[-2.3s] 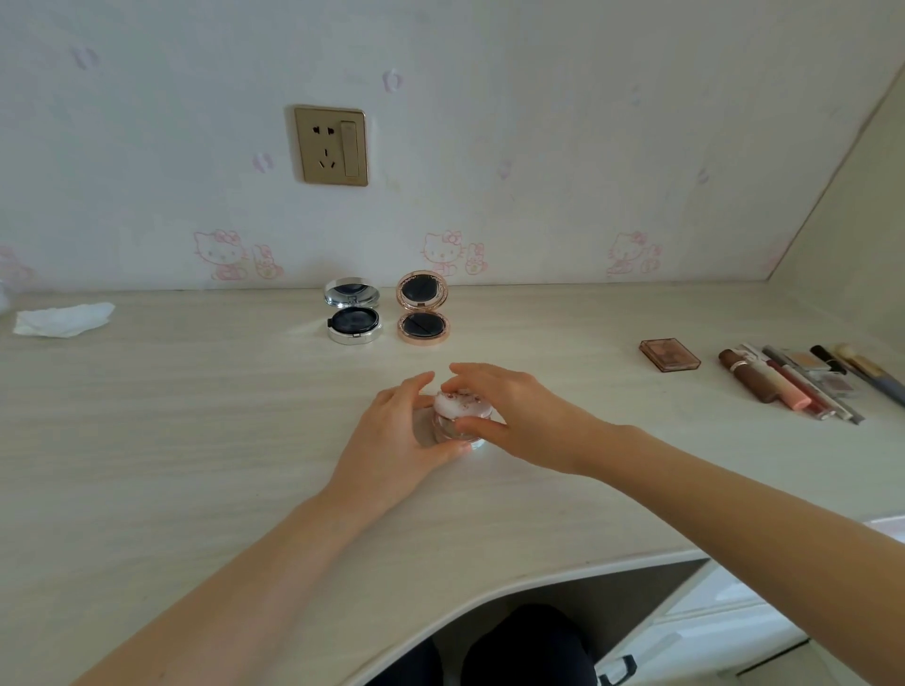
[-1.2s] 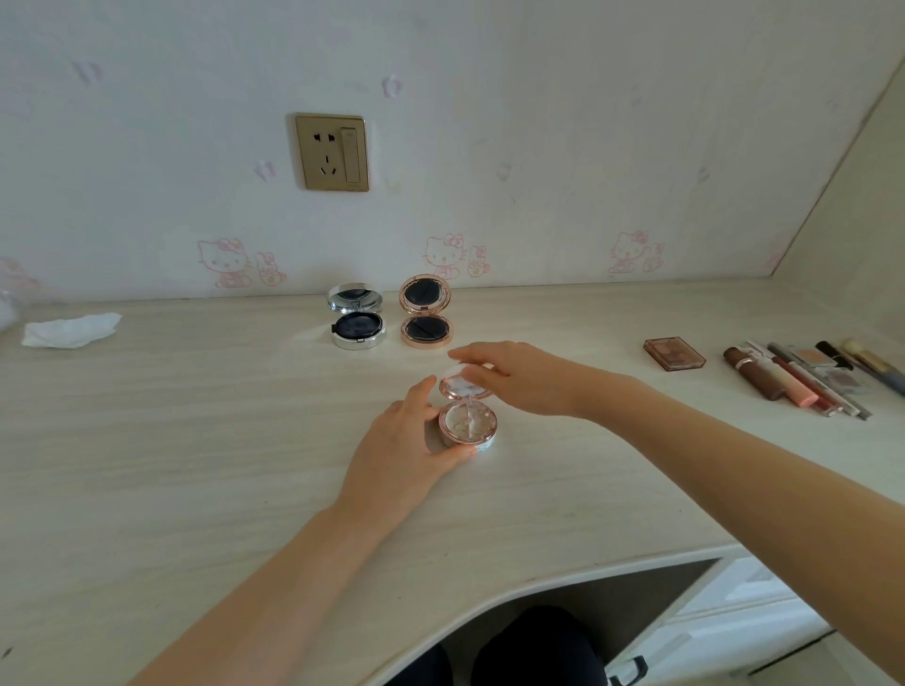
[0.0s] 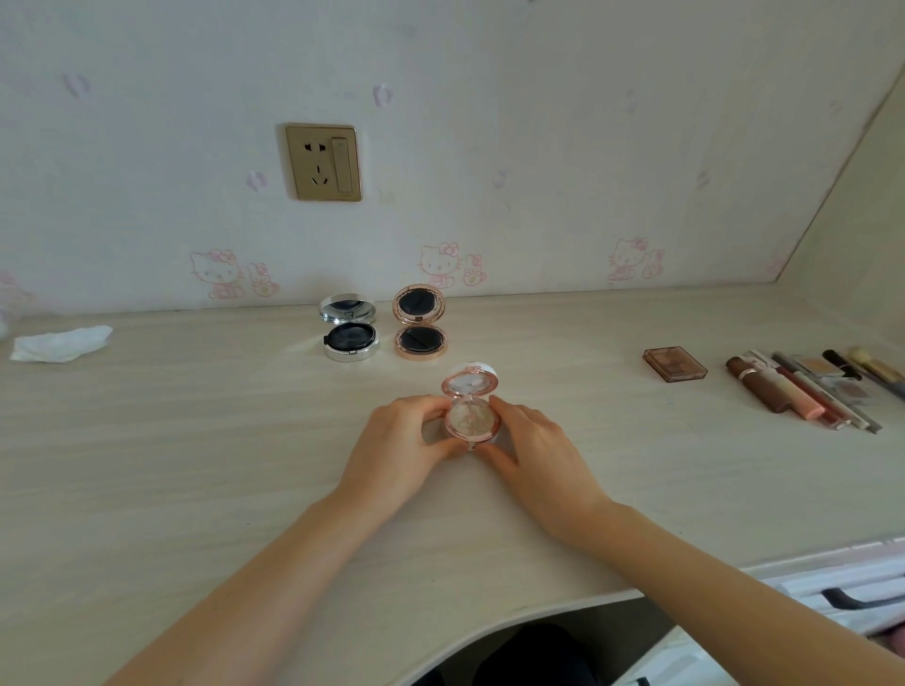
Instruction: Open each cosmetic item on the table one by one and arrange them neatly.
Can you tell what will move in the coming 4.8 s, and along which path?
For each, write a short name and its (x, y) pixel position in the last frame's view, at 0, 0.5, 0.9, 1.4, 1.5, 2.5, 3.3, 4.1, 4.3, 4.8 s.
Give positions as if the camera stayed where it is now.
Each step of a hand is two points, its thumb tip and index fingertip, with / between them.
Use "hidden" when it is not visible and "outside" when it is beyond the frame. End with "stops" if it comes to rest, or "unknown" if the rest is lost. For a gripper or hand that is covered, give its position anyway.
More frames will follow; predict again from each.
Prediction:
small round white and rose-gold compact: (471, 409) (494, 354) (484, 330) (480, 323) stops
brown four-shade eyeshadow palette: (674, 365) (674, 365) (674, 365) (674, 365) (674, 365) (674, 365) (672, 364) (678, 360) (673, 365) (637, 377)
left hand: (473, 441)/(471, 405) (494, 370)/(483, 350) (481, 347)/(466, 338) (477, 337)/(459, 334) (478, 337)/(460, 334) (566, 376)/(560, 355) (667, 352)/(637, 349) (667, 366)/(661, 338) (655, 368)/(658, 338) (625, 381)/(616, 354)
right hand: (472, 438)/(476, 407) (498, 376)/(500, 365) (490, 352)/(490, 344) (484, 343)/(486, 335) (484, 342)/(485, 332) (625, 393)/(622, 363) (690, 353)/(703, 361) (708, 362)/(706, 365) (702, 364)/(702, 366) (666, 374)/(655, 351)

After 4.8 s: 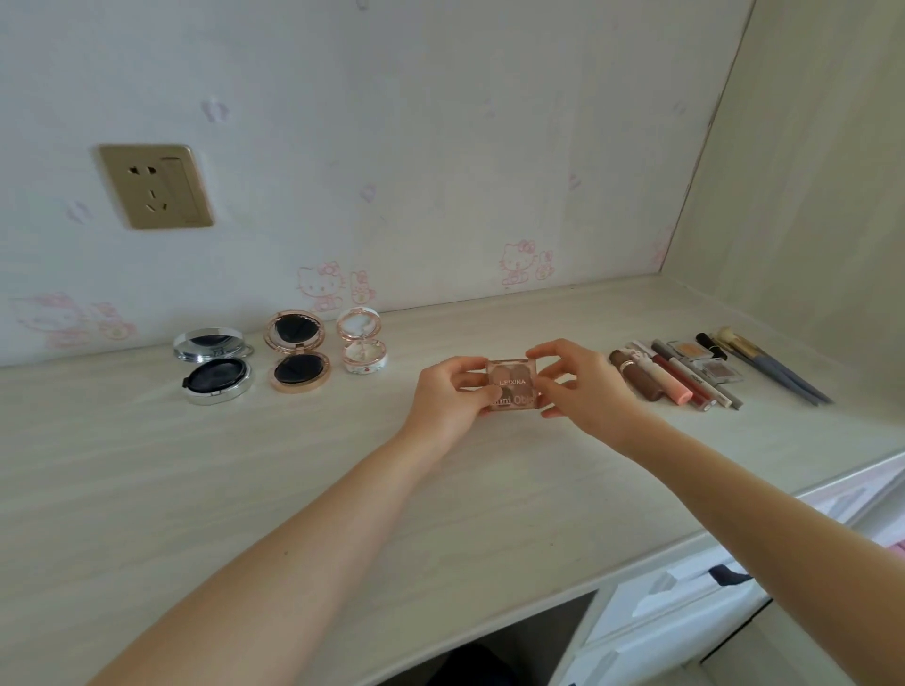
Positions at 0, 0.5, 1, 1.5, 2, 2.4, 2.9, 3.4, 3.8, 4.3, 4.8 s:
brown four-shade eyeshadow palette: (512, 385) (415, 432) (324, 441) (288, 454) (277, 471) (270, 469) (287, 478) (289, 497) stops
left hand: (499, 391)/(491, 364) (401, 433)/(402, 416) (306, 422)/(326, 431) (280, 433)/(311, 441) (269, 446)/(293, 458) (259, 447)/(289, 453) (254, 475)/(255, 448) (282, 520)/(281, 478) stops
right hand: (538, 379)/(524, 357) (421, 460)/(403, 399) (307, 465)/(321, 414) (280, 479)/(280, 413) (284, 483)/(268, 433) (294, 439)/(265, 426) (294, 432)/(278, 418) (273, 452)/(284, 459) (274, 429)/(278, 444) (279, 423)/(276, 435) (320, 494)/(332, 451)

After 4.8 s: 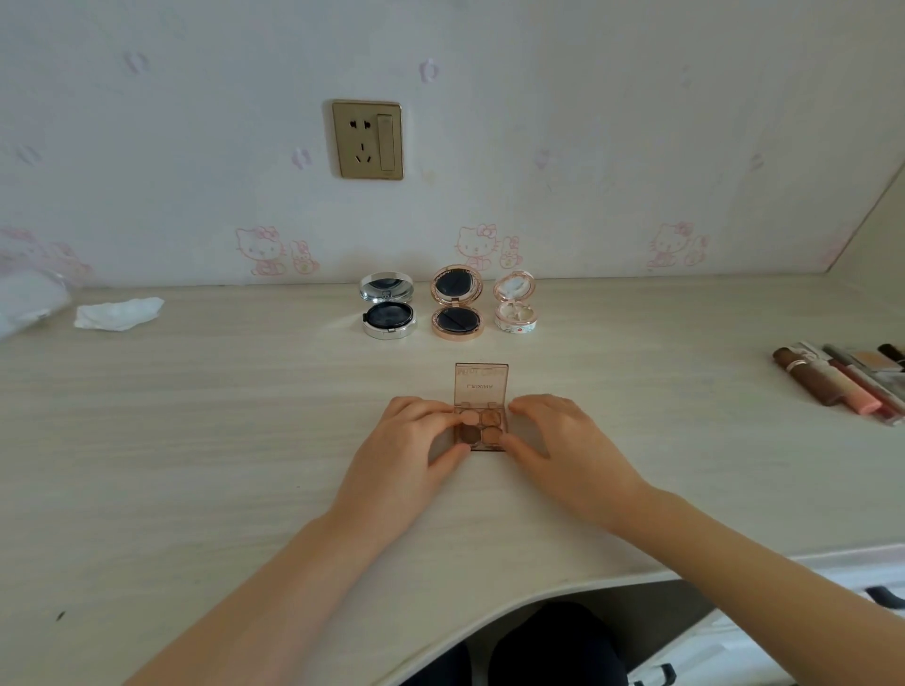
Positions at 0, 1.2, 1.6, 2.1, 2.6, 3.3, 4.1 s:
brown four-shade eyeshadow palette: (481, 420) (407, 372) (399, 360) (394, 357) stops
left hand: (468, 442)/(467, 410) (394, 388)/(397, 366) (385, 375)/(387, 353) (378, 370)/(380, 353) (375, 372)/(379, 351) (601, 397)/(604, 382) (810, 364)/(815, 366)
right hand: (502, 429)/(506, 395) (424, 381)/(411, 363) (417, 369)/(406, 356) (413, 368)/(413, 357) (440, 367)/(442, 339) (695, 403)/(688, 365) outside/(904, 377)

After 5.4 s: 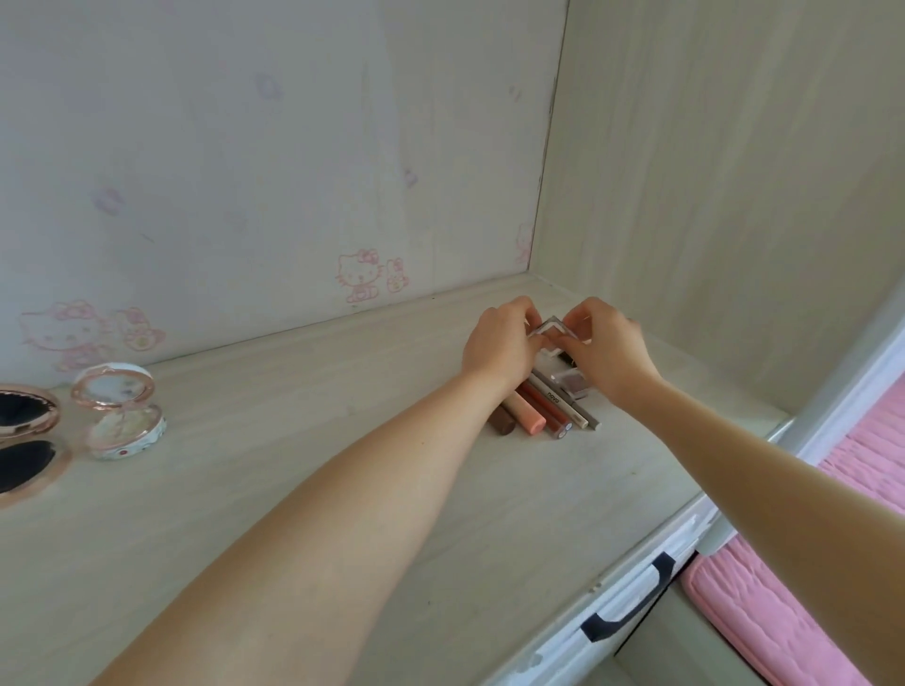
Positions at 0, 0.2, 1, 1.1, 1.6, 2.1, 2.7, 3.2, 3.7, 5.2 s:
orange single eyeshadow in clear case: (550, 332) (532, 327) (115, 632) (24, 682) outside outside outside outside outside outside
left hand: (543, 333)/(538, 327) (522, 326)/(521, 318) (184, 551)/(180, 538) (119, 581)/(129, 560) outside outside outside outside outside outside
right hand: (552, 328)/(567, 327) (534, 321)/(546, 311) (218, 583)/(208, 499) (154, 608)/(155, 541) outside outside outside outside outside outside/(8, 595)

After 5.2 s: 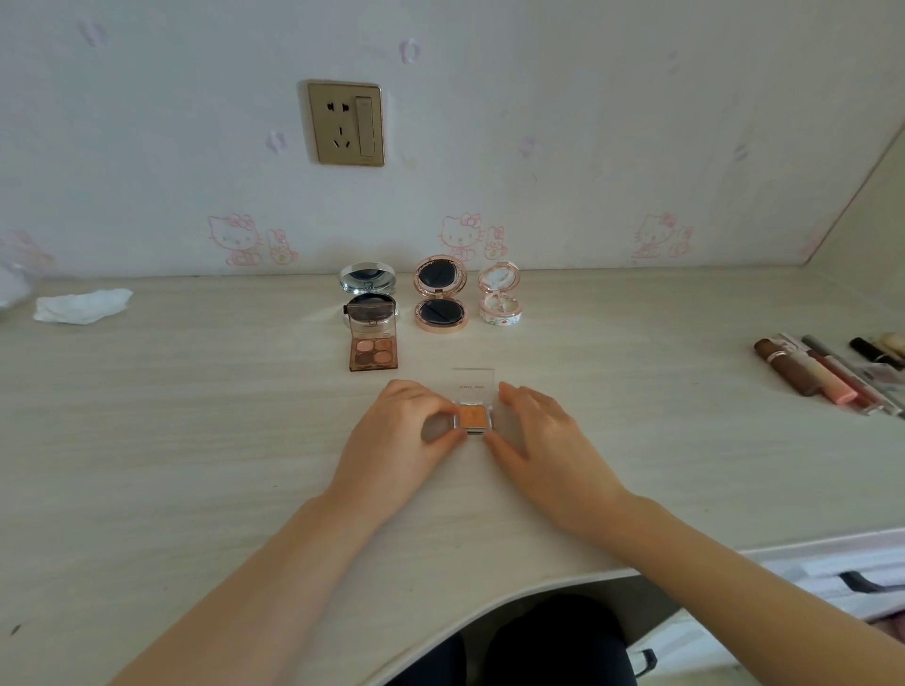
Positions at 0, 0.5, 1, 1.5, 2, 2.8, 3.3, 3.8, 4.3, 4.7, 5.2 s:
orange single eyeshadow in clear case: (472, 414) (462, 386) (453, 353) stops
mauve single eyeshadow in clear case: (884, 375) (884, 375) (884, 375) (884, 375) (884, 375) (884, 375) (893, 379) (904, 373) outside (846, 355) (673, 385)
left hand: (466, 427)/(462, 408) (453, 393)/(449, 384) (448, 357)/(443, 351) (447, 353)/(440, 341) (547, 381)/(547, 356) (875, 380)/(865, 355) (882, 364)/(853, 366) (877, 367)/(891, 344) outside (829, 350)/(834, 340) (657, 375)/(663, 367)
right hand: (490, 426)/(500, 375) (478, 391)/(482, 351) (472, 357)/(472, 330) (474, 357)/(474, 329) (603, 386)/(594, 350) outside outside outside outside (873, 363)/(861, 350) (700, 385)/(691, 354)

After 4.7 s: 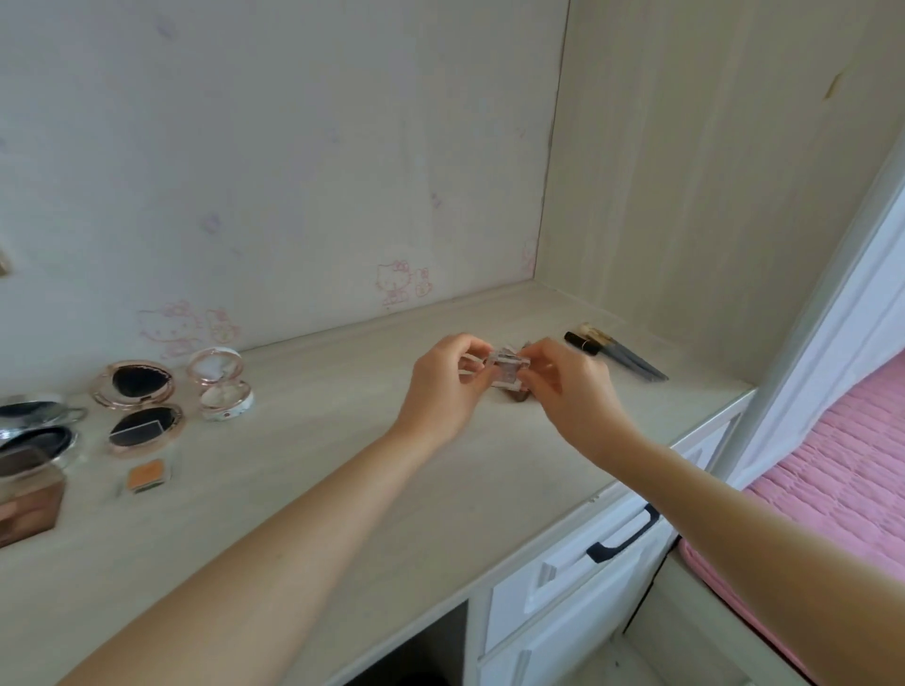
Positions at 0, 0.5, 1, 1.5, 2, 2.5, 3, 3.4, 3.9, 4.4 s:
mauve single eyeshadow in clear case: (508, 368) (356, 449) (211, 505) (178, 533) (167, 530) (158, 530) (149, 530) (166, 530) (204, 539) (220, 550)
left hand: (493, 368)/(493, 358) (333, 446)/(335, 436) (180, 498)/(186, 490) (142, 521)/(160, 518) (130, 529)/(162, 505) (126, 538)/(156, 510) (129, 533)/(150, 506) (133, 533)/(163, 505) (167, 546)/(166, 529) (205, 576)/(204, 552)
right hand: (527, 369)/(518, 360) (379, 442)/(363, 413) (231, 491)/(211, 478) (147, 576)/(170, 499) (130, 570)/(156, 502) (138, 568)/(145, 509) (148, 550)/(121, 510) (172, 490)/(155, 489) (214, 491)/(177, 481) (195, 503)/(195, 503)

